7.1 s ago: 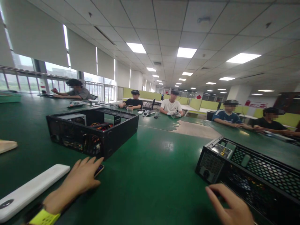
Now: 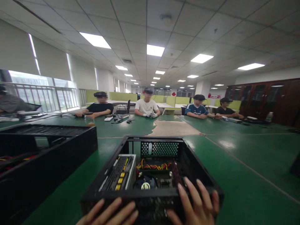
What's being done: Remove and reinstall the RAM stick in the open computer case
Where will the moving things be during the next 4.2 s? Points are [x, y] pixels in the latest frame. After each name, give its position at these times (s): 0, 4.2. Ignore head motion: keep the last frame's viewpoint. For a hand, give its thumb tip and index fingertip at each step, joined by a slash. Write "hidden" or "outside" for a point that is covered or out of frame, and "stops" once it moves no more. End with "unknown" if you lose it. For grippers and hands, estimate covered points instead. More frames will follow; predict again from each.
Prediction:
open black computer case with yellow-label power supply: [152, 175] [150, 114]
left hand: [131, 201]/[143, 188] [172, 205]/[174, 201]
right hand: [168, 180]/[170, 165] [204, 194]/[198, 193]

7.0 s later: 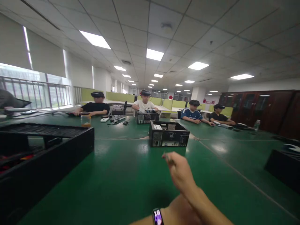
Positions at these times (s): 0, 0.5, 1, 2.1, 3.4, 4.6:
green RAM stick: [165, 157] hidden hidden [161, 220] [163, 212] [166, 216]
left hand: [199, 213]/[197, 210] outside/[176, 217] outside/[168, 222] [153, 209]/outside [153, 211]/[141, 222] [155, 223]/[148, 223]

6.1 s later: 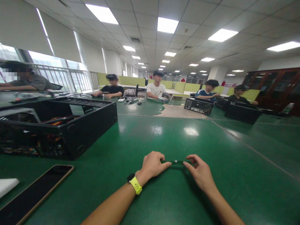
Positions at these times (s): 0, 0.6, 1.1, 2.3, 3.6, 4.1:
green RAM stick: [177, 162] [177, 159] [177, 164] [174, 163] [172, 163] [168, 173]
left hand: [171, 162]/[163, 164] [171, 160]/[167, 159] [172, 166]/[164, 165] [156, 143]/[154, 153] [160, 147]/[157, 159] [161, 149]/[156, 159]
right hand: [185, 162]/[186, 160] [187, 158]/[186, 165] [183, 163]/[186, 166] [184, 163]/[188, 173] [182, 163]/[186, 173] [174, 178]/[178, 183]

